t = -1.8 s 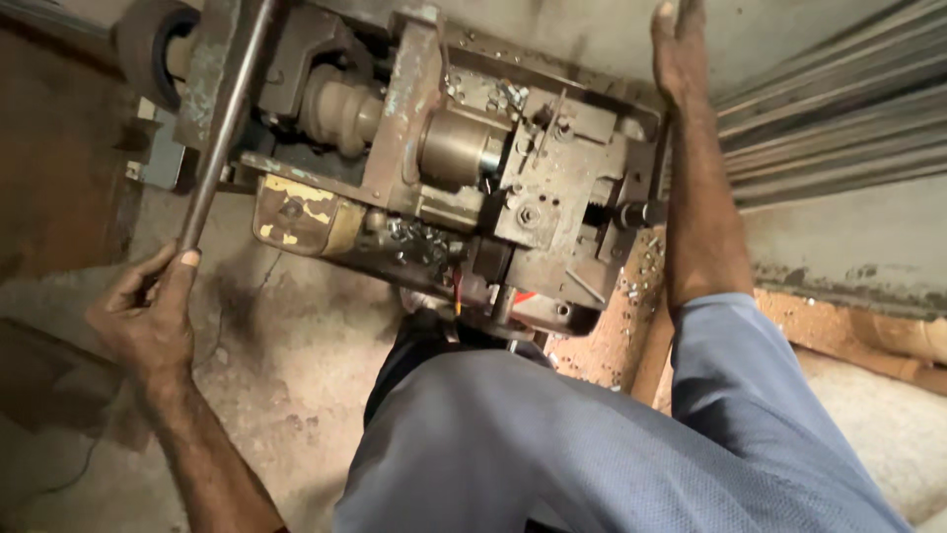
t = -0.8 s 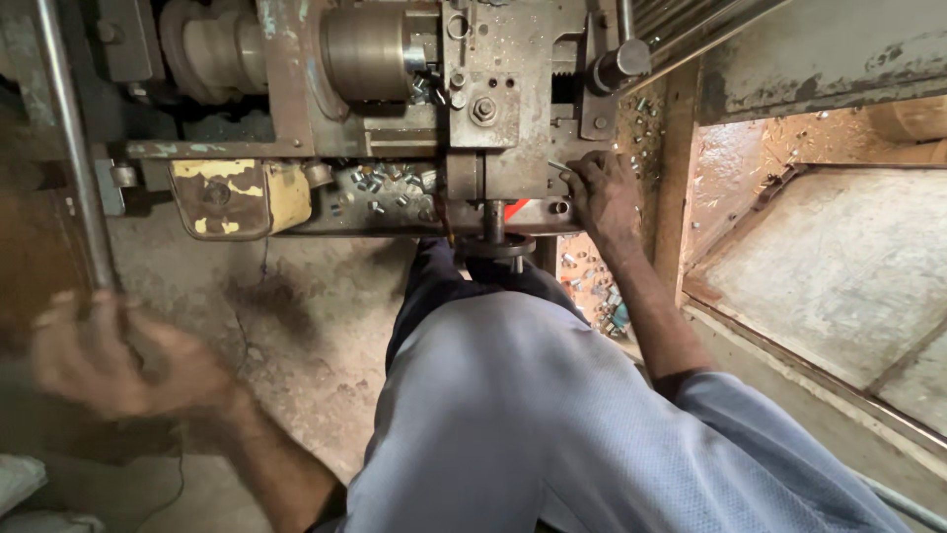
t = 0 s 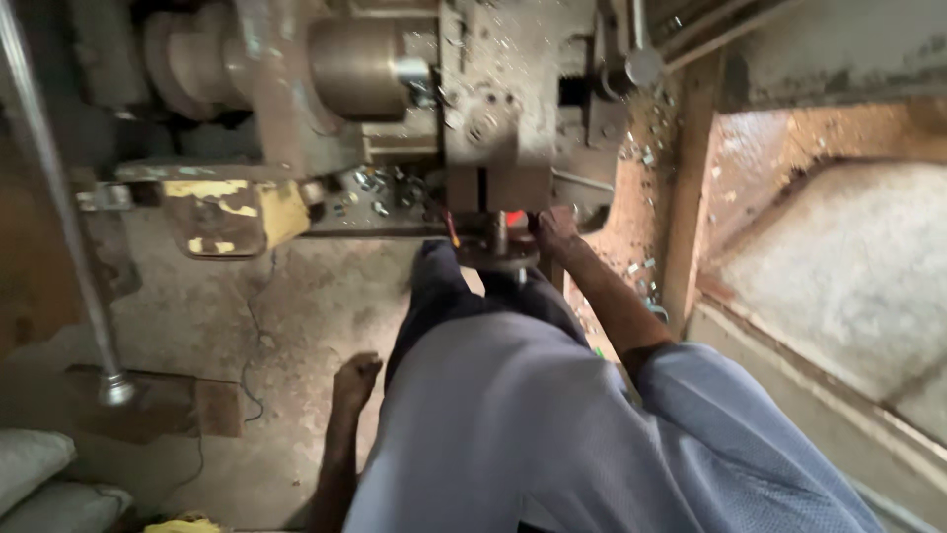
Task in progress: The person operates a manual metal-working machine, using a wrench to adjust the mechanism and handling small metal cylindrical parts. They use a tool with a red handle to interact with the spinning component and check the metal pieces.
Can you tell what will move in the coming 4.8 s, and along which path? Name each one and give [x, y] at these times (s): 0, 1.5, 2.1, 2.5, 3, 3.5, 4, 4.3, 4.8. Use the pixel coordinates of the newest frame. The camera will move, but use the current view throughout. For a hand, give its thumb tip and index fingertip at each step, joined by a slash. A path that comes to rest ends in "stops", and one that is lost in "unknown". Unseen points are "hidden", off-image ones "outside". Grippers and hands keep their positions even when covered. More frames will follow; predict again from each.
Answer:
silver double open-ended wrench: hidden hidden hidden [514, 211] [468, 202] [470, 182] [473, 178] [477, 171] [546, 207]
left hand: [386, 353]/[380, 346] [401, 327]/[400, 324] [453, 272]/[463, 276] [476, 191]/[485, 182] [480, 152]/[477, 136] [487, 133]/[482, 125] [489, 131]/[482, 142] [484, 134]/[480, 146] [481, 135]/[478, 145]
right hand: [529, 211]/[530, 195] [564, 233]/[571, 231] [620, 230]/[593, 222] [517, 208]/[504, 209] [466, 213]/[461, 202] [444, 202]/[432, 187] [453, 203]/[429, 183] [485, 187]/[443, 204] [525, 220]/[523, 236]

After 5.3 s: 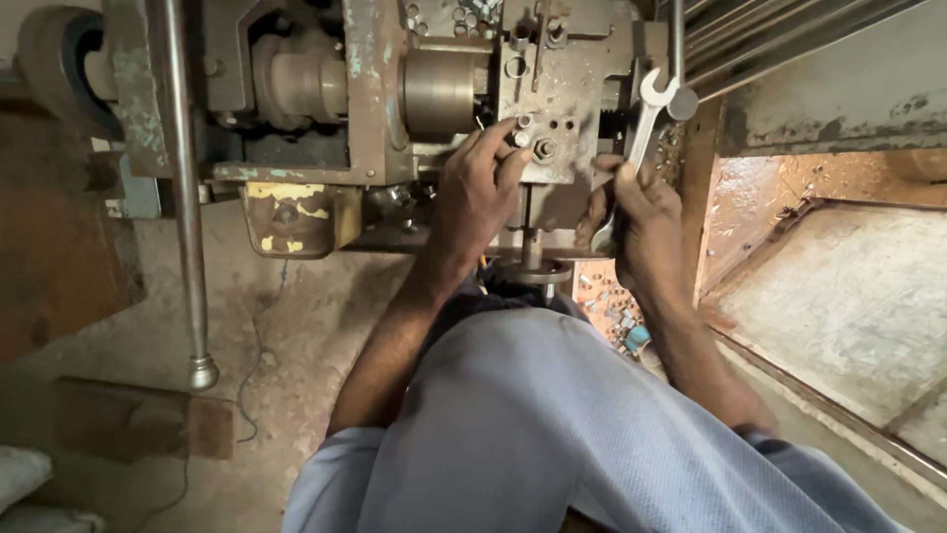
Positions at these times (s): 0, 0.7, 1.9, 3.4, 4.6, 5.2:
silver double open-ended wrench: [633, 160] [569, 160] stops
long L-shaped steel hex key: [610, 201] [610, 201] [607, 193] [573, 116] [591, 101] [584, 97]
left hand: [519, 153]/[514, 128] [528, 144]/[511, 152] [480, 265]/[469, 255] [522, 161]/[527, 110] [521, 164]/[522, 112] [515, 169]/[522, 114]
right hand: [613, 179]/[592, 173] [635, 201]/[640, 192] [620, 204]/[616, 193] [556, 123]/[548, 92] [728, 38]/[679, 45] [718, 6]/[651, 23]

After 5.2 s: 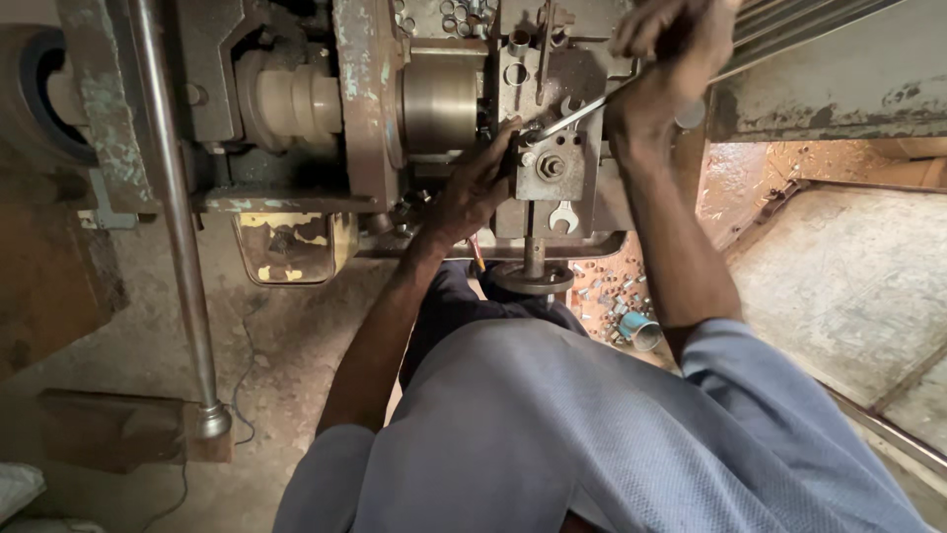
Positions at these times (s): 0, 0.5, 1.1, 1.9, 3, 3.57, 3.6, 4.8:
long L-shaped steel hex key: [583, 111] [563, 102] [540, 91] [545, 94] [567, 124] [566, 136] [568, 133] [577, 131]
left hand: [509, 183]/[515, 125] [514, 177]/[515, 123] [513, 174]/[519, 125] [513, 172]/[518, 127] [520, 187]/[512, 124] [512, 177]/[507, 124] [512, 176]/[507, 124] [507, 190]/[506, 146]

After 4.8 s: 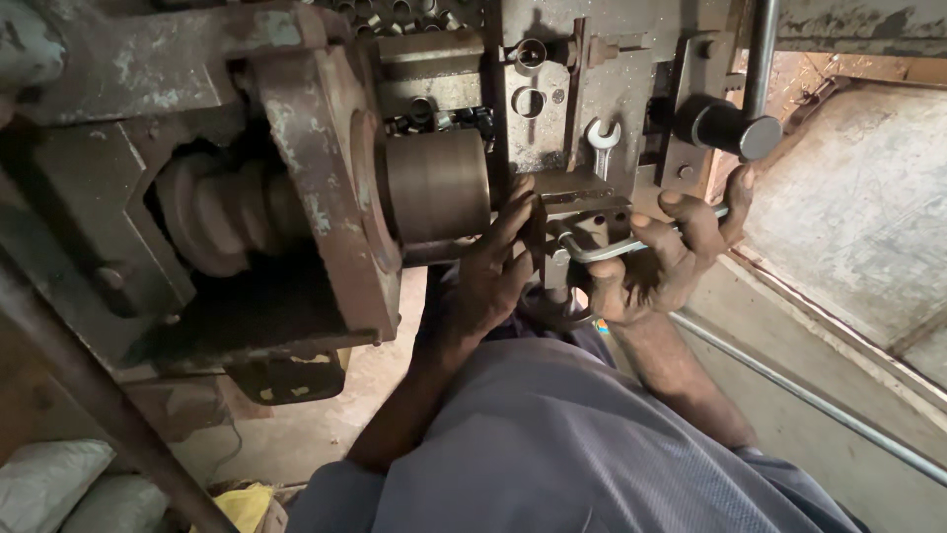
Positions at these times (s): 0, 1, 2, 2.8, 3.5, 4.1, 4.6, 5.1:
long L-shaped steel hex key: [636, 243] [634, 242] [624, 236] [632, 232] [721, 255] hidden hidden hidden
left hand: [535, 252]/[531, 196] [526, 254]/[531, 196] [522, 250]/[526, 207] [514, 242]/[515, 191] [501, 371]/[497, 346] [457, 432]/[435, 419] [434, 494]/[412, 481] [429, 452]/[415, 440]
right hand: [608, 248]/[640, 220] [604, 254]/[642, 223] [618, 248]/[632, 217] [641, 236]/[646, 216] [720, 262]/[799, 244] unknown

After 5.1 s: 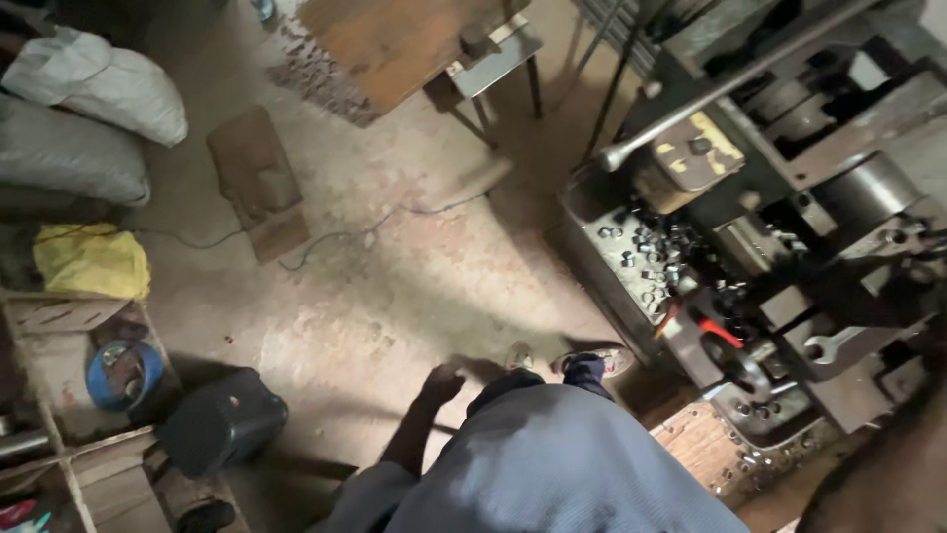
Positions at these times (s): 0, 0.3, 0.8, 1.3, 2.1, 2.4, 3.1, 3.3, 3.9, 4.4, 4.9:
silver double open-ended wrench: [840, 341] [840, 341] [840, 341] [840, 341] [840, 341] [814, 318] [829, 334] [842, 353] [889, 376] [877, 365] [842, 330]
long L-shaped steel hex key: hidden [932, 266] outside hidden hidden hidden hidden hidden hidden hidden hidden
left hand: [483, 364]/[479, 347] [592, 327]/[585, 321] [762, 301]/[764, 288] [894, 298]/[904, 275] [874, 269]/[883, 250] [863, 255]/[903, 256] [824, 247]/[852, 218] [829, 244]/[850, 224] [817, 270]/[874, 222] [813, 277]/[865, 232] [841, 267]/[873, 231]
right hand: [898, 280]/[929, 279] [922, 271]/[946, 288] outside [744, 435]/[740, 426] [805, 364]/[796, 382] [795, 319]/[817, 338] [808, 336]/[833, 347] [833, 361]/[822, 358] [884, 384]/[857, 383] [868, 376]/[840, 366] [835, 336]/[806, 342]

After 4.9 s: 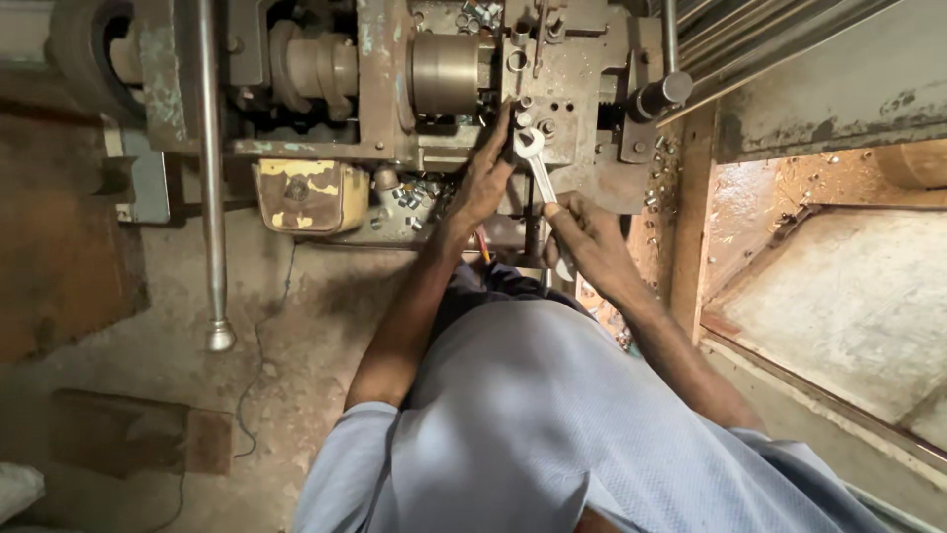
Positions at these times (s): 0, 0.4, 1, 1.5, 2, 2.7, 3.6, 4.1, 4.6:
silver double open-ended wrench: [549, 200] [558, 192] [545, 180] [520, 192] [477, 182] [513, 232] [538, 199] [526, 199] [496, 197]
left hand: [516, 146]/[507, 100] [516, 151]/[513, 110] [511, 167]/[512, 130] [501, 158]/[515, 137] [507, 189]/[510, 156] [485, 173]/[484, 124] [496, 163]/[493, 116] [497, 161]/[495, 120] [501, 170]/[504, 124]
right hand: [550, 209]/[548, 226] [563, 195]/[551, 211] [540, 190]/[522, 207] [510, 190]/[491, 194] [449, 161]/[440, 180] [514, 244]/[509, 260] [533, 180]/[516, 205] [512, 191]/[511, 218] [468, 204]/[463, 223]

